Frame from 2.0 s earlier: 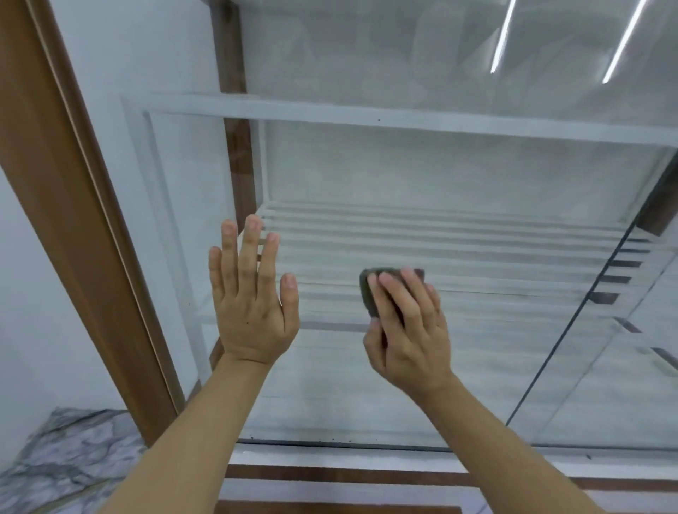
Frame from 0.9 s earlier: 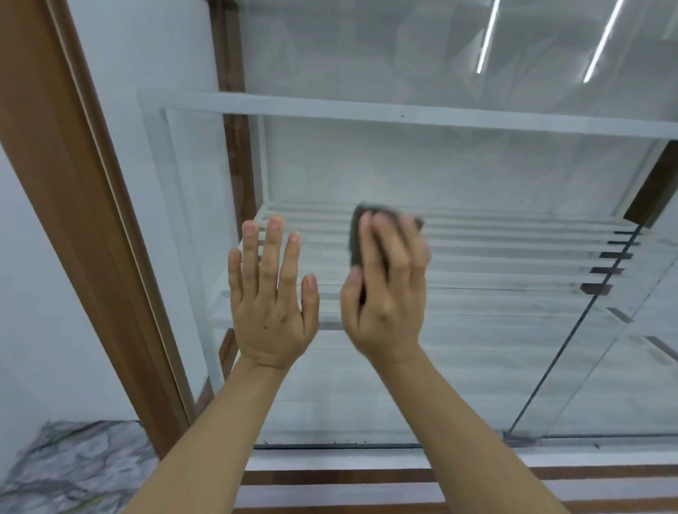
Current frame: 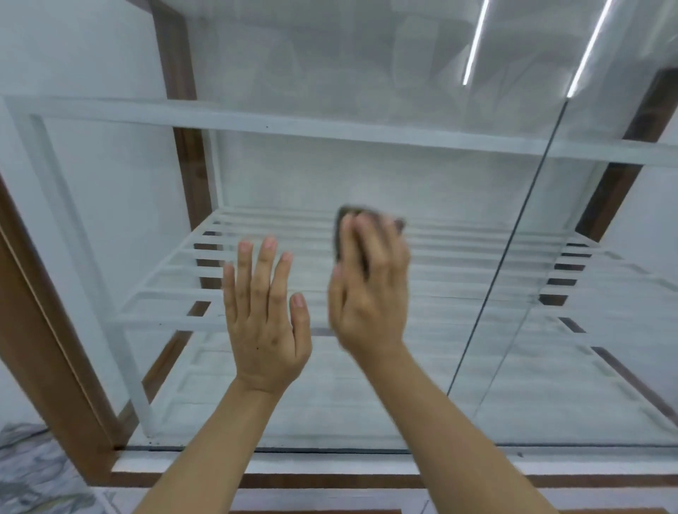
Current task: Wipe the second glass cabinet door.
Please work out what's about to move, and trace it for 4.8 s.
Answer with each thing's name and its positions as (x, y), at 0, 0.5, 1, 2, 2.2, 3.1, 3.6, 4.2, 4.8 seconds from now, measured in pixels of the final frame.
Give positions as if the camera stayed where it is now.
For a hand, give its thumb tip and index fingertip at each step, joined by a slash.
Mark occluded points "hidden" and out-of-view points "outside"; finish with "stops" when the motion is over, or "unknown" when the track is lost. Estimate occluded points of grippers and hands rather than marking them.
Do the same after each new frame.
dark gray cleaning cloth: (366, 237) (368, 294) (369, 312) (461, 298) (448, 235) (476, 262) (455, 338) (437, 417) (454, 345)
left hand: (290, 288)/(279, 247) (312, 286)/(302, 248) (312, 287)/(303, 249) (308, 286)/(299, 249) (315, 287)/(302, 253) (381, 300)/(380, 262) (375, 329)/(368, 292) (356, 395)/(343, 357) (356, 396)/(344, 360)
right hand: (343, 262)/(357, 219) (358, 310)/(361, 272) (361, 327)/(356, 289) (441, 310)/(448, 270) (425, 261)/(436, 215) (457, 284)/(475, 243) (437, 353)/(451, 321) (426, 423)/(433, 395) (440, 356)/(462, 316)

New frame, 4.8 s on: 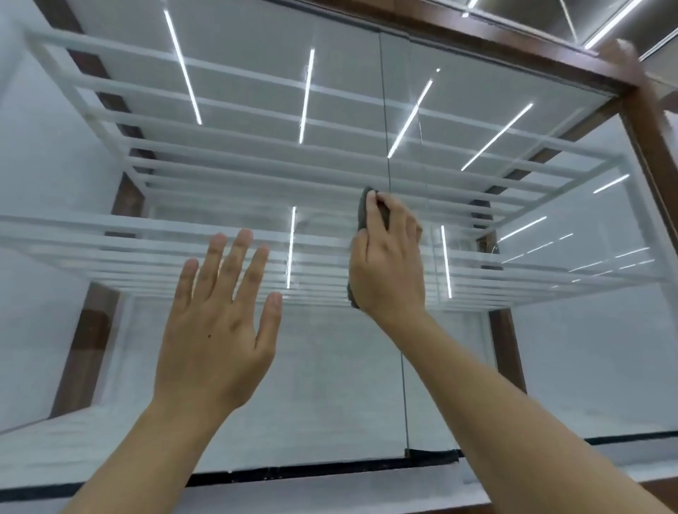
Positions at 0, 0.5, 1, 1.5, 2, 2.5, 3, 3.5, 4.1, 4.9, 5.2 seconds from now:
dark gray cleaning cloth: (379, 233) (324, 300) (264, 316) (273, 327) (304, 345) (287, 318) (265, 287) (214, 256) (137, 331) (68, 257) (123, 291)
left hand: (273, 293)/(258, 242) (268, 289)/(261, 240) (165, 292)/(165, 245) (168, 294)/(168, 244) (166, 295)/(167, 241) (165, 296)/(165, 243) (45, 279)/(58, 231) (49, 284)/(60, 229) (47, 283)/(62, 230) outside outside
right hand: (366, 230)/(375, 200) (310, 307)/(315, 262) (255, 334)/(259, 279) (263, 350)/(264, 293) (291, 377)/(288, 313) (272, 325)/(276, 272) (244, 281)/(264, 237) (192, 247)/(215, 209) (116, 365)/(133, 295) (18, 268)/(77, 213) (93, 293)/(129, 239)

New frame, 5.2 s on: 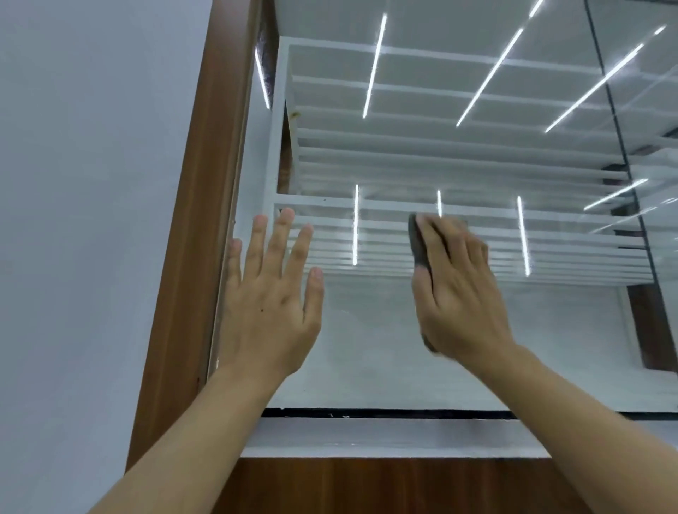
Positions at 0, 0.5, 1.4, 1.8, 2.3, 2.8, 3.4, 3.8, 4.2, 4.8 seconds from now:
dark gray cleaning cloth: (436, 265) (417, 244) (381, 242) (390, 244) (358, 260) (298, 291) (318, 274) (298, 289) (266, 254) (280, 360)
left hand: (312, 267)/(302, 221) (315, 267)/(304, 220) (283, 277)/(269, 225) (284, 278)/(269, 226) (285, 274)/(269, 225) (229, 255)/(217, 201) (229, 267)/(218, 204) (223, 261)/(216, 207) (208, 261)/(209, 213) (209, 263)/(207, 217)
right hand: (423, 266)/(424, 221) (399, 241)/(412, 199) (360, 245)/(374, 198) (369, 243)/(386, 200) (335, 272)/(351, 221) (281, 318)/(287, 257) (304, 296)/(307, 239) (285, 317)/(283, 259) (258, 270)/(248, 221) (268, 393)/(226, 364)

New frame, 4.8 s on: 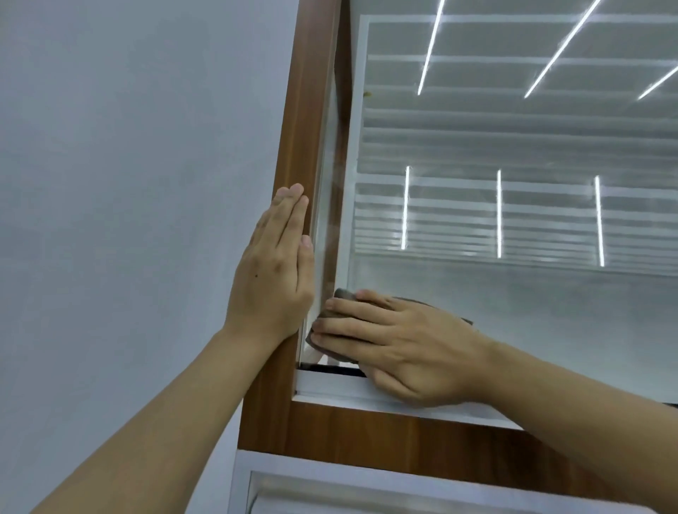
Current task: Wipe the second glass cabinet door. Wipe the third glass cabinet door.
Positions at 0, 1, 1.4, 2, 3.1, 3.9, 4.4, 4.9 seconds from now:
dark gray cleaning cloth: (366, 326) (385, 371) (478, 388) outside outside outside (352, 427) outside
left hand: (304, 236)/(300, 194) (310, 254)/(297, 209) (406, 293)/(392, 243) (602, 314)/(574, 258) (649, 360)/(659, 340) (606, 371)/(594, 424) (42, 262)/(92, 391) outside
right hand: (356, 355)/(316, 327) (353, 401)/(331, 386) (453, 407)/(432, 397) (676, 421)/(655, 411) outside outside/(657, 390) (212, 346)/(183, 337) outside

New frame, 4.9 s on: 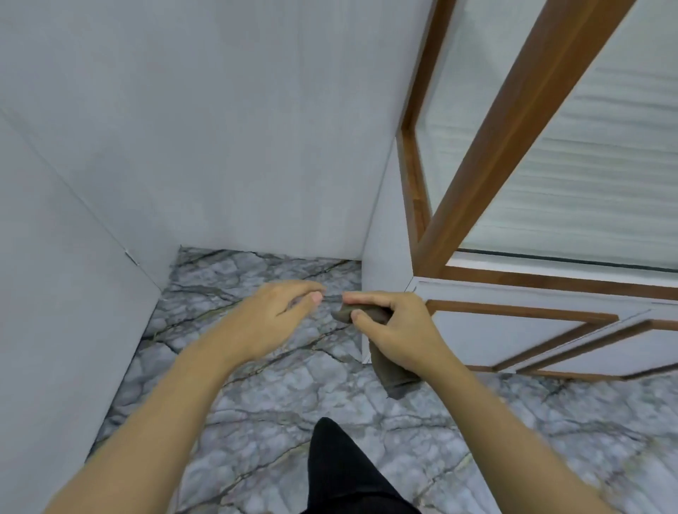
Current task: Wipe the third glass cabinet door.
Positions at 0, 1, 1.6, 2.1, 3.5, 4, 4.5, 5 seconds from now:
dark gray cleaning cloth: (386, 347) outside outside outside outside outside outside outside
left hand: (320, 291)/(328, 289) outside outside outside outside outside outside outside
right hand: (354, 311)/(343, 298) outside outside outside outside outside outside outside

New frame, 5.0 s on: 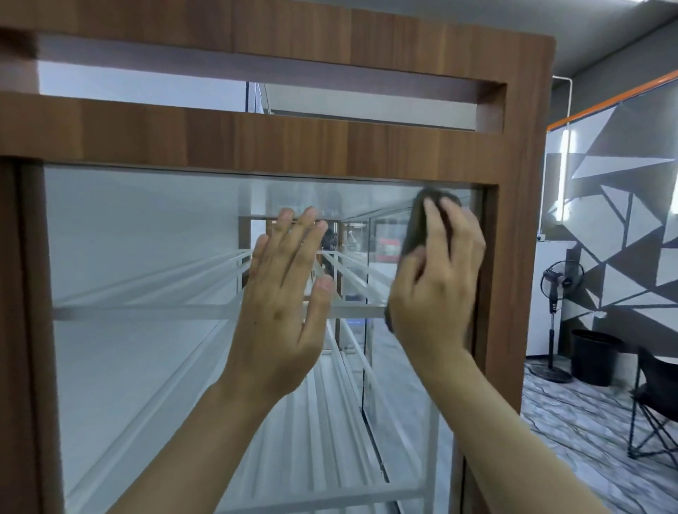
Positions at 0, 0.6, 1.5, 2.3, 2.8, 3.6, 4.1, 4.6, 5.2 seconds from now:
dark gray cleaning cloth: (427, 249) (307, 296) (354, 295) (320, 293) (270, 232) (262, 224) (211, 285) (217, 322) (220, 235)
left hand: (320, 271)/(318, 217) (216, 275)/(200, 221) (217, 279)/(202, 223) (168, 275)/(159, 220) (128, 274)/(119, 219) (133, 275)/(120, 220) (132, 275)/(119, 218) (116, 274)/(103, 219) (91, 277)/(67, 220)
right hand: (429, 247)/(438, 208) (310, 310)/(304, 263) (346, 303)/(349, 256) (309, 301)/(316, 253) (247, 241)/(267, 197) (235, 235)/(254, 191) (204, 306)/(203, 253) (207, 341)/(204, 289) (201, 250)/(220, 200)

